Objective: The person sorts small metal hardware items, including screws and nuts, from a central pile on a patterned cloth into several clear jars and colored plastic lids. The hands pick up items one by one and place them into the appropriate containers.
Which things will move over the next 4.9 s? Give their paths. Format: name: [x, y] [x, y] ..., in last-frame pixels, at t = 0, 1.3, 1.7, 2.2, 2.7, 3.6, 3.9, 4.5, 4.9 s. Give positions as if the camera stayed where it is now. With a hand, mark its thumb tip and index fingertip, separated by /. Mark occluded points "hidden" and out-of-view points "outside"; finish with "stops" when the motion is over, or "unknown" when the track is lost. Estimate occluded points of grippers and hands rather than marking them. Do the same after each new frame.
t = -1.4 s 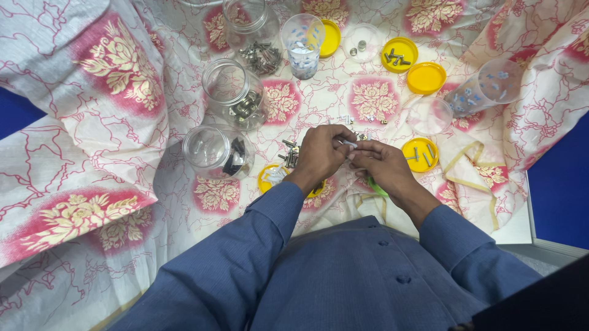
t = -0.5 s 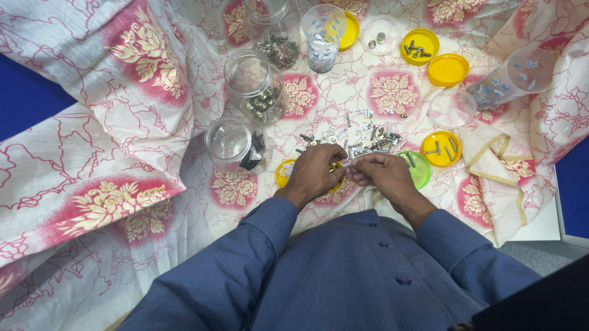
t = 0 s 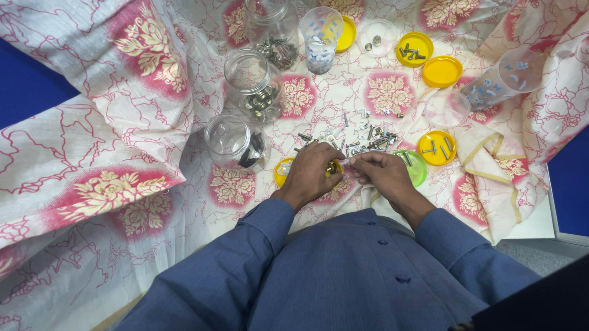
small metal screw: hidden hidden hidden [349, 143] [307, 64] outside hidden hidden hidden
left hand: [340, 176]/[340, 161] [306, 160]/[298, 158] [309, 155]/[299, 151] [347, 141]/[347, 139] [305, 72]/[305, 61] [263, 4]/outside [264, 7]/outside [331, 65]/[328, 51] [371, 108]/[369, 97]
right hand: [356, 162]/[351, 162] [353, 166]/[349, 161] [356, 166]/[352, 162] [353, 154]/[348, 145] [354, 157]/[350, 148] [360, 154]/[357, 146] [360, 155]/[356, 148] [385, 142]/[383, 130] [409, 125]/[411, 113]

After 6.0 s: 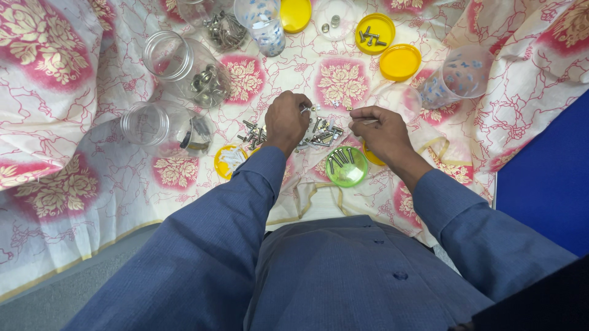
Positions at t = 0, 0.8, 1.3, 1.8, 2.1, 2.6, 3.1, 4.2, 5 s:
small white plastic cap: [312, 109] [265, 21] hidden hidden hidden hidden hidden hidden hidden
long silver bolt: hidden hidden hidden hidden hidden [280, 121] [275, 114] [318, 112] [355, 147]
left hand: [308, 113]/[308, 107] [263, 29]/[262, 15] [253, 4]/outside [270, 129]/[265, 110] [265, 129]/[265, 118] [258, 130]/[252, 124] [247, 124]/[246, 121] [249, 122]/[253, 117] [232, 138]/[234, 131]
right hand: [353, 126]/[352, 117] [323, 122]/[324, 113] [309, 116]/[310, 106] [287, 133]/[291, 119] [286, 138]/[289, 123] [274, 128]/[279, 115] [273, 115]/[277, 110] [316, 119]/[323, 120] [352, 146]/[359, 145]

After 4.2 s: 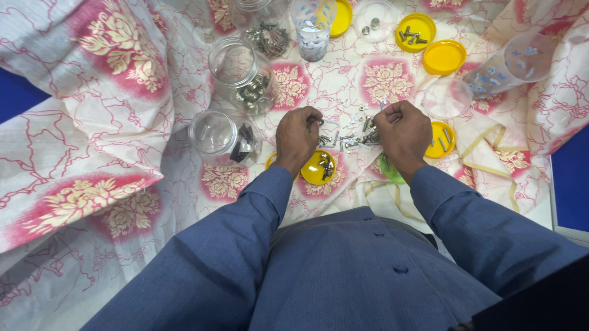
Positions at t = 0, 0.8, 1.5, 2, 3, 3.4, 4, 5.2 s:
long silver bolt: [382, 109] [421, 141] hidden hidden hidden hidden hidden hidden
steel bolt: hidden hidden hidden [343, 148] [338, 134] [374, 120] [399, 145] hidden
thin metal screw: hidden hidden hidden hidden [311, 135] [340, 126] [381, 94] [401, 29]
left hand: [315, 122]/[318, 117] [298, 138]/[300, 131] [307, 148]/[305, 147] [307, 148]/[304, 143] [308, 136]/[309, 129] [337, 127]/[339, 120] [383, 92]/[378, 90] [410, 31]/[407, 25]
right hand: [381, 115]/[387, 116] [417, 141]/[425, 139] [350, 154]/[350, 147] [345, 153]/[346, 147] [344, 142]/[349, 135] [374, 126]/[376, 118] [399, 150]/[405, 143] [401, 130]/[407, 129]

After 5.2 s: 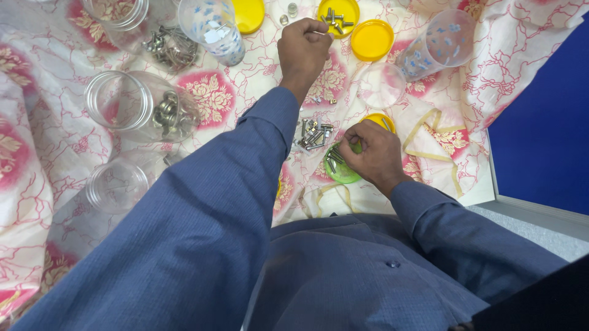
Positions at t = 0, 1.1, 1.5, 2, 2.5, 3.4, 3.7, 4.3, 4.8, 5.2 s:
long silver bolt: hidden [302, 133] [323, 132] [353, 143] hidden hidden hidden hidden hidden hidden
short steel bolt: hidden hidden hidden hidden [239, 150] [314, 135] [310, 125] [321, 64] [327, 26] [330, 12]
left hand: [330, 35]/[326, 29] [285, 144]/[281, 138] [252, 153]/[238, 141] [243, 156]/[240, 150] [243, 148]/[238, 145] [315, 140]/[313, 132] [306, 133]/[306, 122] [245, 131]/[241, 125] [292, 131]/[288, 125] [308, 135]/[303, 130]
right hand: [343, 141]/[349, 139] [304, 140]/[309, 131] [324, 134]/[331, 128] [351, 144]/[358, 140] [351, 155]/[357, 151] [320, 141]/[317, 129] [315, 135]/[314, 125] [320, 75]/[325, 74] [335, 31]/[339, 28] [341, 14]/[345, 15]

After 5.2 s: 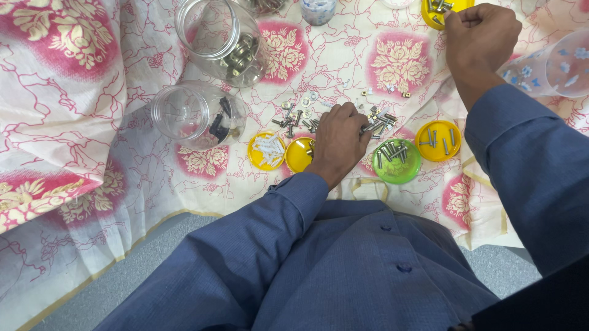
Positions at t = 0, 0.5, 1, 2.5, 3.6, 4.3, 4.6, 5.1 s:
small white plastic cap: hidden hidden hidden [359, 133] [328, 103] outside outside hidden
left hand: [369, 134]/[366, 126] [369, 134]/[364, 127] [367, 136]/[363, 129] [357, 145]/[360, 130] [329, 101]/[326, 99] outside outside [315, 32]/[311, 20]
right hand: [456, 17]/[460, 20] [451, 27]/[457, 16] [410, 93]/[412, 85] [366, 139]/[365, 131] [352, 133]/[352, 123] [345, 145]/[345, 134] [355, 135]/[359, 125] [357, 141]/[361, 125]

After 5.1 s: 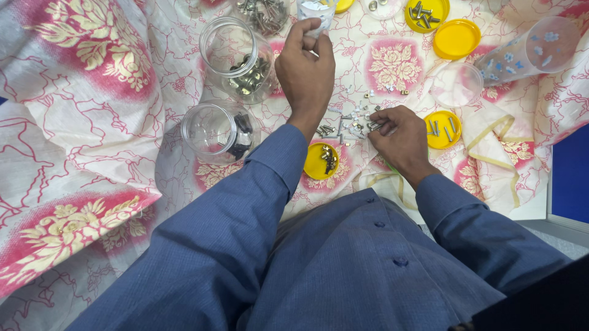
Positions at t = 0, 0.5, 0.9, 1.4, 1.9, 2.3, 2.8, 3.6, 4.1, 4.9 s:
yellow plastic lid: [343, 3] [343, 3] [343, 3] [343, 3] [343, 3] [343, 3] outside [358, 19] stops
thick silver bolt: hidden hidden hidden [370, 112] [367, 18] outside outside [358, 37] stops
left hand: [324, 36]/[319, 26] [344, 114]/[343, 106] [343, 120]/[341, 115] [353, 118]/[349, 111] [335, 105]/[332, 97] [321, 80]/[318, 74] [321, 80]/[319, 73] [305, 108]/[307, 89] [312, 119]/[306, 104] [318, 106]/[319, 102]
right hand: [372, 135]/[374, 120] [374, 144]/[373, 131] [376, 137]/[377, 126] [372, 119]/[375, 107] [373, 22]/[377, 15] outside outside [373, 60]/[375, 44] [373, 123]/[372, 107] [373, 138]/[372, 118]

